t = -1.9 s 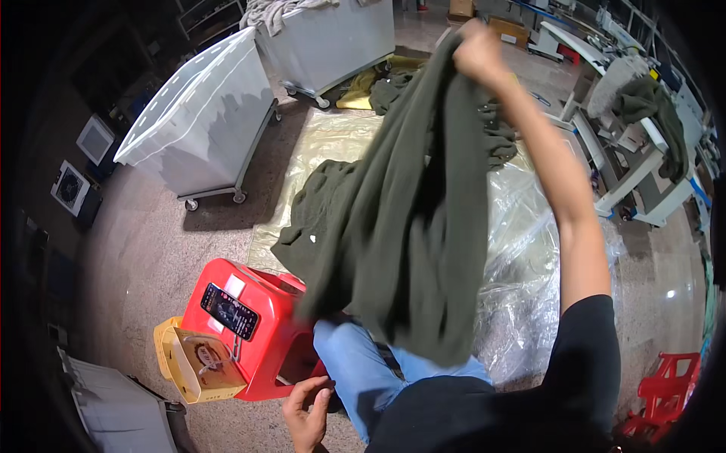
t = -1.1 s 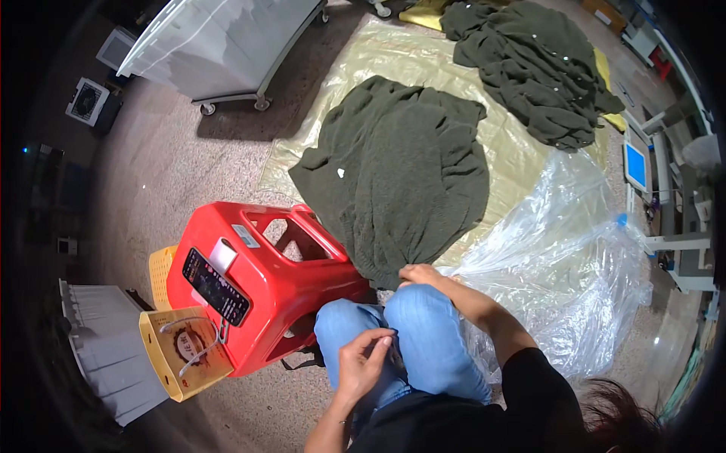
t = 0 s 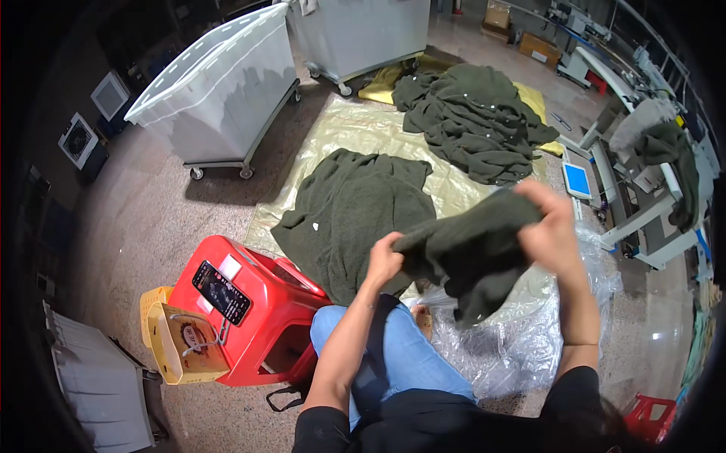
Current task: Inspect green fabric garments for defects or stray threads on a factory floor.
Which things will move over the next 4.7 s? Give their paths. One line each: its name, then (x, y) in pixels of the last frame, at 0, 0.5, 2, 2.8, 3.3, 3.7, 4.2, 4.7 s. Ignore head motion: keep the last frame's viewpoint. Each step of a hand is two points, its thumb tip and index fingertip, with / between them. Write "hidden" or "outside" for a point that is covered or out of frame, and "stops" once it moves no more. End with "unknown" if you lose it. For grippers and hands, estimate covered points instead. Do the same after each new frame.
dark green knit garment: (471, 251) (388, 387) (368, 387) (370, 359) (370, 358) (369, 360) (368, 357) (365, 363)
left hand: (397, 256)/(406, 239) (185, 417)/(186, 396) (304, 380)/(301, 371) (339, 384)/(337, 376) (327, 362)/(325, 354) (336, 380)/(336, 369) (343, 381)/(340, 371) (345, 384)/(340, 376)
right hand: (520, 226)/(510, 205) (563, 284)/(561, 265) outside (360, 396)/(341, 392) (361, 405)/(348, 402) (359, 388)/(357, 387) (359, 383)/(353, 380) (360, 385)/(364, 376)

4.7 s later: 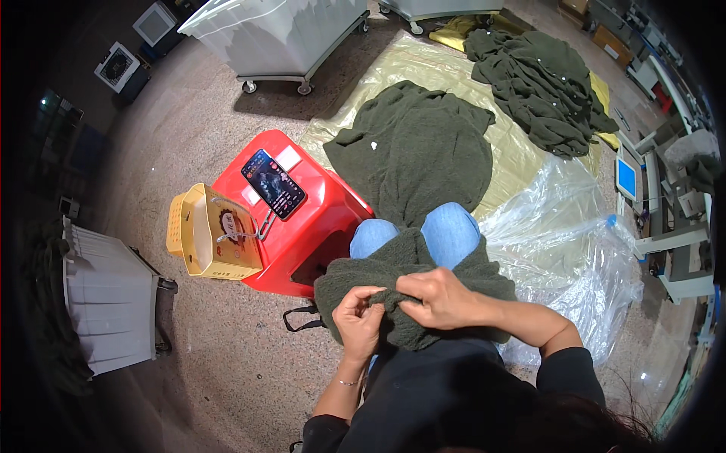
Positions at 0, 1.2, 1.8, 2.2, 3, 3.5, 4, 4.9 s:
dark green knit garment: (408, 283) (411, 276) (408, 301) (409, 303) (413, 294) (410, 289) stops
left hand: (385, 301)/(382, 292) (389, 296)/(381, 285) (376, 290)/(374, 287) (383, 296)/(381, 288) (359, 275)/(363, 266) (326, 285)/(336, 271) (332, 285)/(345, 275) (385, 303)/(379, 296)
right hand: (404, 302)/(412, 292) (412, 290)/(408, 274) (391, 293)/(389, 276) (391, 281)/(398, 280) (391, 296)/(399, 288) (431, 287)/(439, 261) (445, 267)/(430, 256) (413, 301)/(386, 287)

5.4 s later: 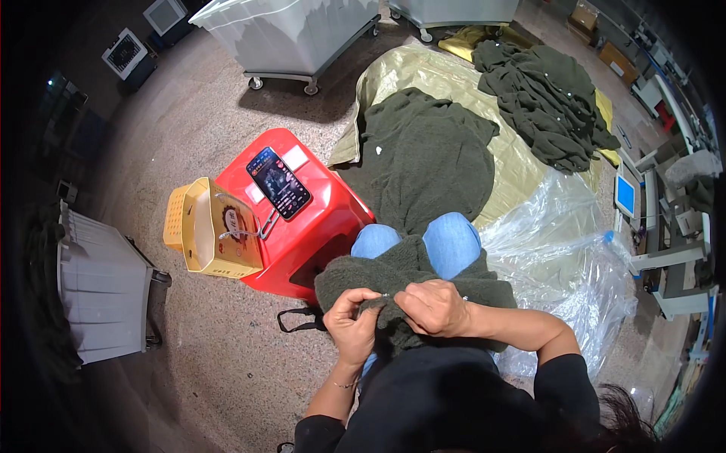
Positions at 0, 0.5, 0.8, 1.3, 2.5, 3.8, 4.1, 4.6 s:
dark green knit garment: (408, 285) (410, 295) (409, 290) (409, 285) (409, 280) (403, 294) (403, 300) (410, 305)
left hand: (382, 301)/(376, 297) (381, 303)/(376, 299) (381, 304)/(375, 304) (385, 306)/(376, 305) (373, 301)/(371, 300) (351, 303)/(357, 295) (355, 300)/(354, 295) (378, 297)/(377, 288)
right hand: (405, 309)/(402, 300) (409, 305)/(399, 294) (405, 316)/(406, 304) (401, 320)/(404, 308) (408, 306)/(395, 289) (417, 294)/(412, 282) (425, 273)/(410, 247) (386, 281)/(392, 277)

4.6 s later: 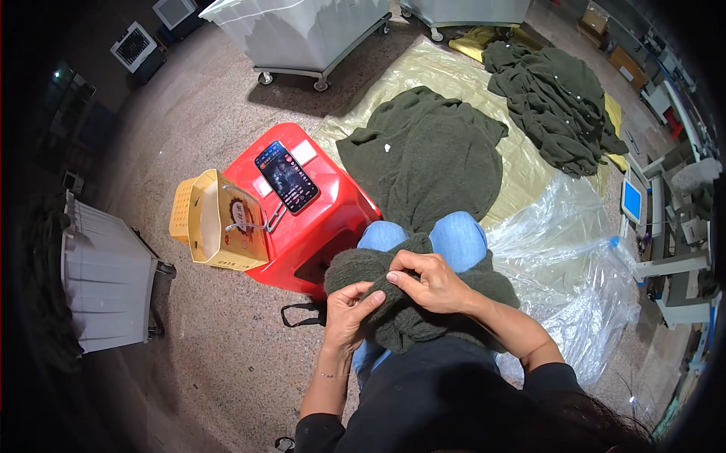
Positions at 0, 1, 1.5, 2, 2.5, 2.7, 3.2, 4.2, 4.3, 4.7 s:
dark green knit garment: (414, 304) (413, 296) (417, 297) (420, 285) (413, 294) (415, 294) (421, 283) (418, 283) (415, 293) (412, 296)
left hand: (382, 294)/(382, 285) (319, 289)/(326, 280) (320, 287)/(328, 280) (384, 291)/(386, 285) (390, 303)/(385, 295) (391, 310)/(389, 303) (388, 306)/(385, 303) (383, 301)/(381, 288) (358, 296)/(356, 286) (342, 301)/(338, 299)
right hand: (391, 278)/(397, 275) (446, 277)/(443, 255) (487, 266)/(471, 245) (417, 311)/(412, 306) (411, 305)/(400, 293) (414, 312)/(412, 301) (402, 307)/(410, 304) (413, 291)/(408, 280) (433, 277)/(424, 264) (443, 256)/(435, 242)

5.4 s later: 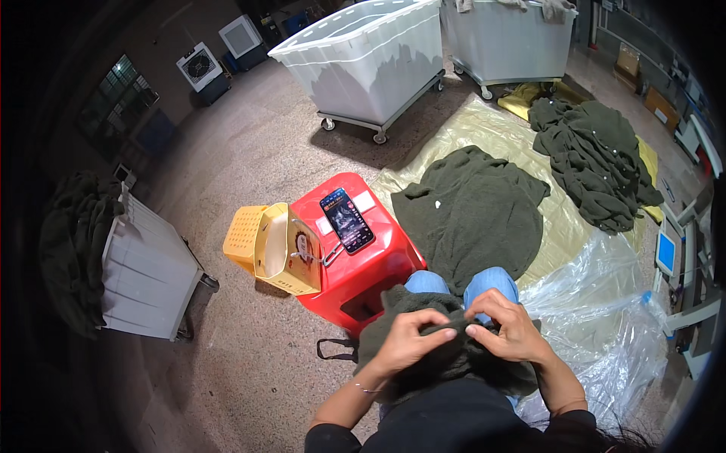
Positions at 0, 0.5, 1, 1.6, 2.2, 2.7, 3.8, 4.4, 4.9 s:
dark green knit garment: (442, 349) (445, 346) (445, 345) (445, 346) (451, 343) (452, 342) (444, 349) (451, 337) (466, 335)
left hand: (449, 334)/(445, 328) (456, 325)/(457, 319) (450, 320)/(455, 309) (444, 322)/(444, 312) (417, 321)/(420, 313) (432, 311)/(432, 308) (446, 336)/(445, 328) (432, 324)/(435, 323) (429, 336)/(423, 329)
right hand: (469, 330)/(472, 317) (465, 320)/(474, 321) (456, 326)/(470, 324) (455, 328)/(466, 327) (497, 326)/(491, 311) (505, 317)/(500, 306) (466, 337)/(457, 325) (451, 329)/(454, 320) (447, 344)/(440, 330)

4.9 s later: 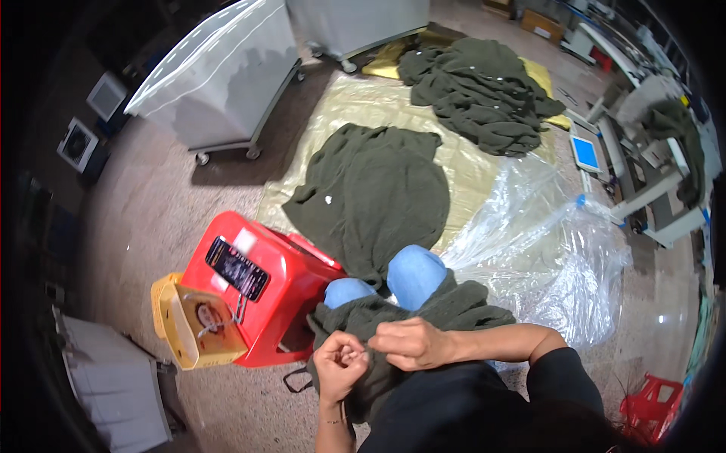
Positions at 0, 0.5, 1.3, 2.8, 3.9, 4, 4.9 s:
dark green knit garment: (408, 323) (397, 334) (521, 31) (467, 66) hidden hidden hidden
dark green knit garment: (378, 198) (378, 198) (378, 198) (385, 182) (439, 318) (434, 324) (421, 355)
left hand: (367, 349)/(358, 346) (366, 343)/(355, 337) (327, 344)/(325, 340) (386, 239)/(369, 219) (310, 368)/(301, 356) (322, 359)/(317, 354) (336, 355)/(330, 348)
right hand: (389, 351)/(373, 343) (391, 334)/(370, 327) (598, 7)/outside (388, 220)/(376, 208) (523, 175)/(522, 163) (510, 205)/(505, 199) (429, 425)/(402, 434)

